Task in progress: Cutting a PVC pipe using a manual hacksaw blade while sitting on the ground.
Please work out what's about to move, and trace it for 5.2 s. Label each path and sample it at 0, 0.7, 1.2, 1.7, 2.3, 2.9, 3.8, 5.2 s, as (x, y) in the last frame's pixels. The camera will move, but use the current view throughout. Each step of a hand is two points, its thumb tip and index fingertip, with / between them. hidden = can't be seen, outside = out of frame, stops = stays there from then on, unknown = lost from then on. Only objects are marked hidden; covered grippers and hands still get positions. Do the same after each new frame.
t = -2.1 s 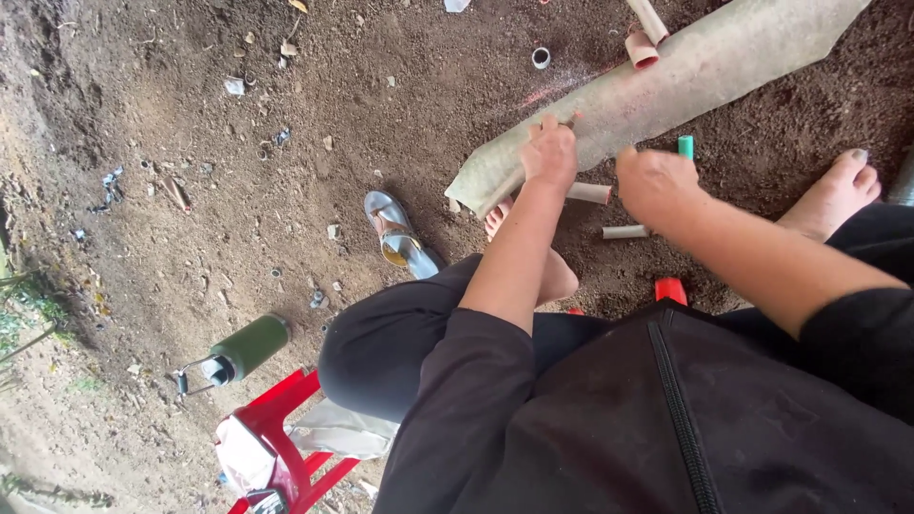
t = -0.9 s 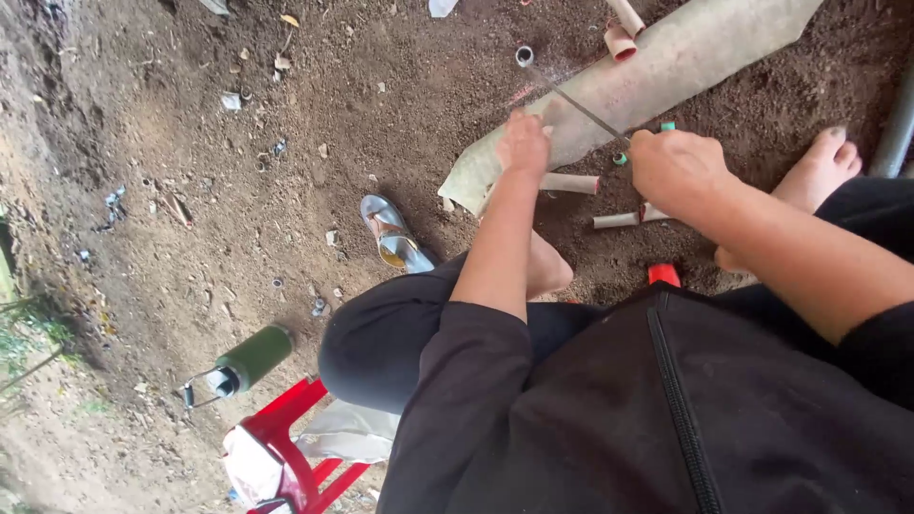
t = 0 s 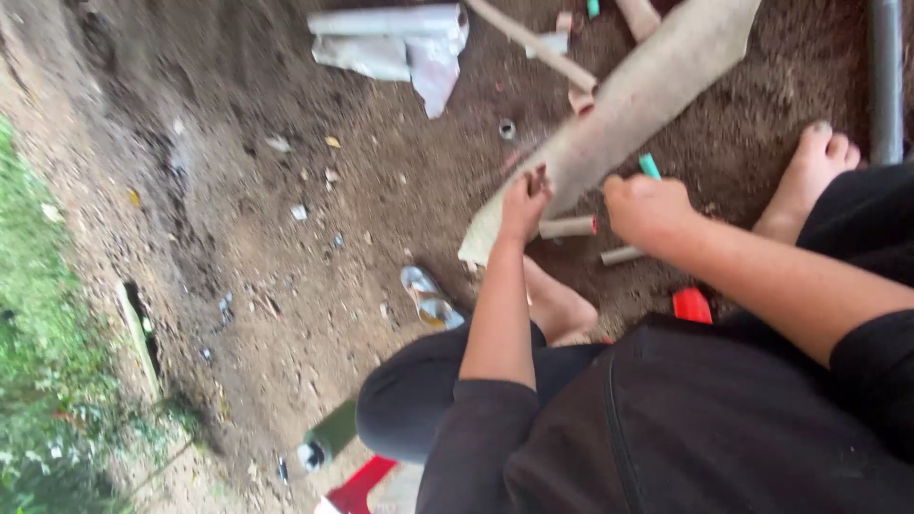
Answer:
hacksaw blade: (560, 161) (558, 155) (551, 104) (542, 173) (524, 205) (490, 236) (573, 170) (565, 168)
beige PVC pipe length: (526, 197) (525, 192) (511, 211) (515, 213) (528, 214) (547, 204) (535, 205) (529, 213)
left hand: (551, 189)/(541, 187) (546, 175)/(530, 172) (532, 199)/(514, 190) (539, 203)/(518, 189) (555, 203)/(545, 195) (572, 194)/(561, 183) (555, 186)/(552, 182) (553, 183)/(549, 178)
right hand: (621, 203)/(627, 207) (628, 196)/(641, 197) (626, 171)/(641, 177) (619, 206)/(634, 201) (607, 230)/(623, 231) (572, 294)/(576, 291) (623, 220)/(644, 222) (635, 220)/(641, 217)

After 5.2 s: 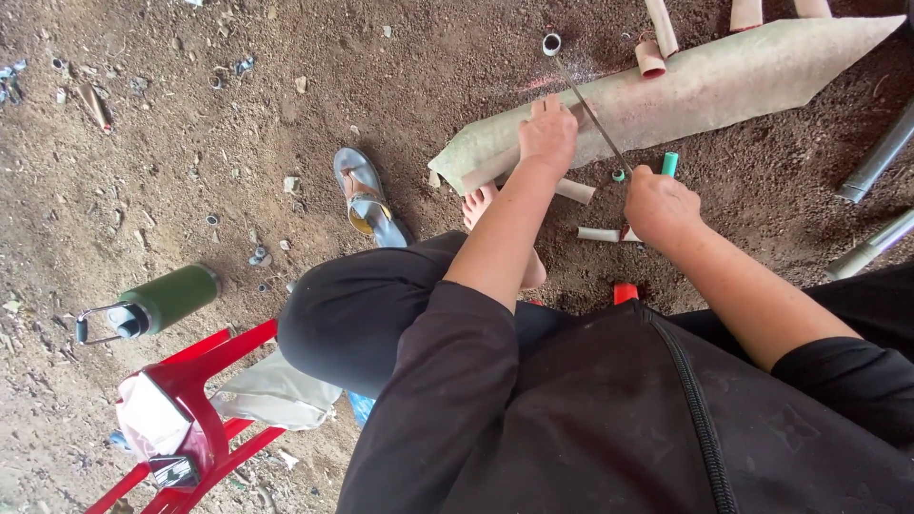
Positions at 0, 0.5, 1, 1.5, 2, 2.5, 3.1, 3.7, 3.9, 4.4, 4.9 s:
hacksaw blade: (593, 116) (590, 108) (590, 111) (598, 132) (614, 86) (604, 123) (603, 126) (599, 122) (598, 122) (596, 122) (603, 129)
right hand: (640, 197)/(645, 195) (622, 168)/(636, 176) (628, 181)/(641, 192) (627, 201)/(637, 208) (634, 167)/(646, 175) (632, 188)/(640, 189) (641, 187)/(642, 193) (640, 184)/(643, 192) (642, 186)/(644, 190) (638, 184)/(638, 186) (656, 213)/(659, 207)

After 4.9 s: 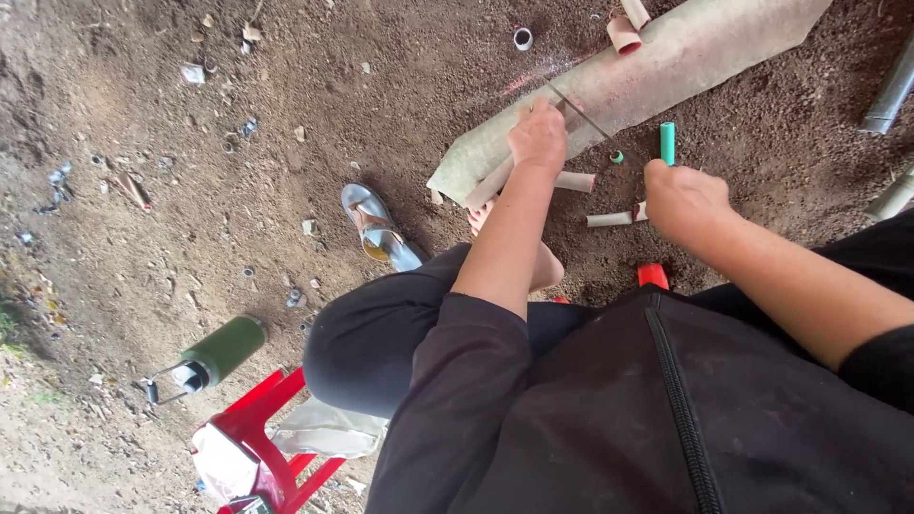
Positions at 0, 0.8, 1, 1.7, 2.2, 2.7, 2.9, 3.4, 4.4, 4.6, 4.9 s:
hacksaw blade: (590, 121) (567, 105) (583, 119) (556, 98) (588, 106) (580, 121) (580, 118) (578, 123) stops
right hand: (662, 194)/(664, 188) (628, 168)/(598, 124) (652, 197)/(617, 147) (608, 156)/(582, 107) (658, 193)/(626, 142) (654, 195)/(617, 146) stops

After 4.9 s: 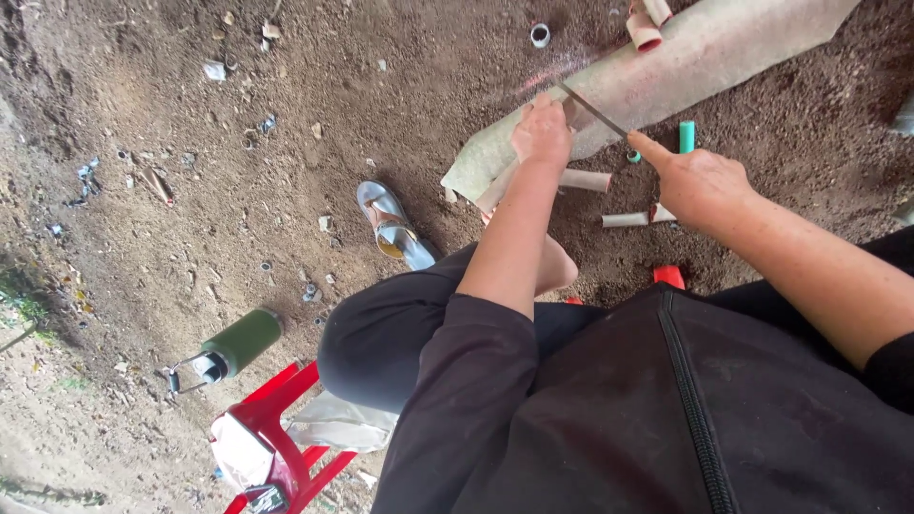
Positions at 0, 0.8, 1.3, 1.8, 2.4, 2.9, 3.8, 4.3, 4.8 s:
hacksaw blade: (593, 110) (560, 81) (574, 93) (584, 99) (596, 111) (586, 98) (593, 111) (618, 74) (597, 110)
left hand: (569, 130)/(560, 121) (564, 122)/(558, 118) (563, 126)/(561, 118) (569, 126)/(556, 116) (566, 121)/(557, 113) (563, 122)/(558, 114) (565, 120)/(563, 120) (559, 103)/(551, 99) (566, 123)/(560, 121)
right hand: (676, 185)/(637, 137) (633, 144)/(594, 99) (639, 157)/(600, 110) (658, 170)/(621, 124) (677, 179)/(638, 141) (660, 161)/(621, 118) (651, 181)/(619, 132) (688, 182)/(666, 122) (679, 190)/(644, 140)

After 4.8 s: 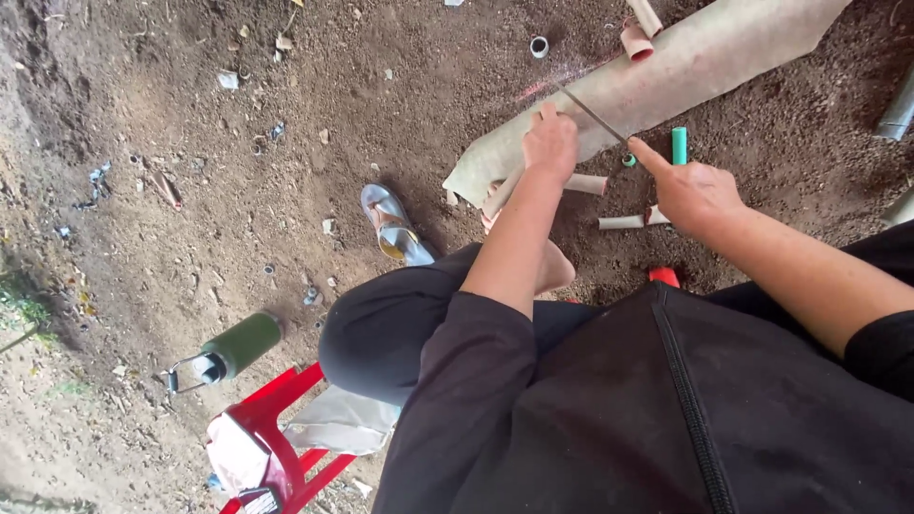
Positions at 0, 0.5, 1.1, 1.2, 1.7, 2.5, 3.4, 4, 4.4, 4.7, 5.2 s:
hacksaw blade: (593, 114) (594, 121) (588, 118) (578, 110) (559, 86) (585, 113) (589, 118) (595, 121) stops
right hand: (670, 190)/(637, 143) (673, 193)/(636, 147) (659, 192)/(623, 141) (644, 177)/(608, 128) (625, 153)/(594, 107) (648, 188)/(622, 140) (655, 183)/(624, 141) (658, 195)/(625, 147) (663, 197)/(626, 152) stops

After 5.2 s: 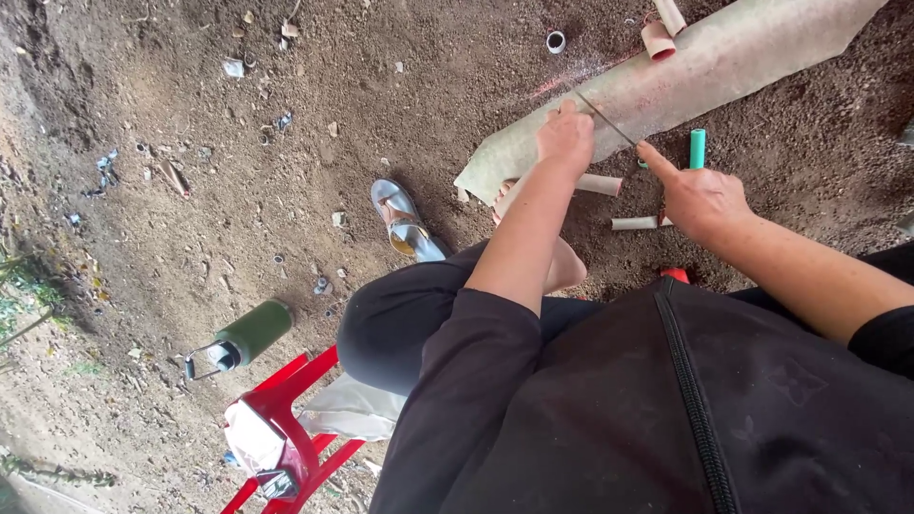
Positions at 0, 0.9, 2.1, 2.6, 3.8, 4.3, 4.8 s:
hacksaw blade: (606, 119) (602, 119) (592, 117) (596, 103) (599, 113) (581, 60) (593, 97)
right hand: (680, 193)/(643, 147) (674, 198)/(644, 149) (669, 184)/(629, 138) (663, 173)/(625, 126) (671, 181)/(632, 137) (652, 143)/(622, 92) (665, 171)/(635, 123)

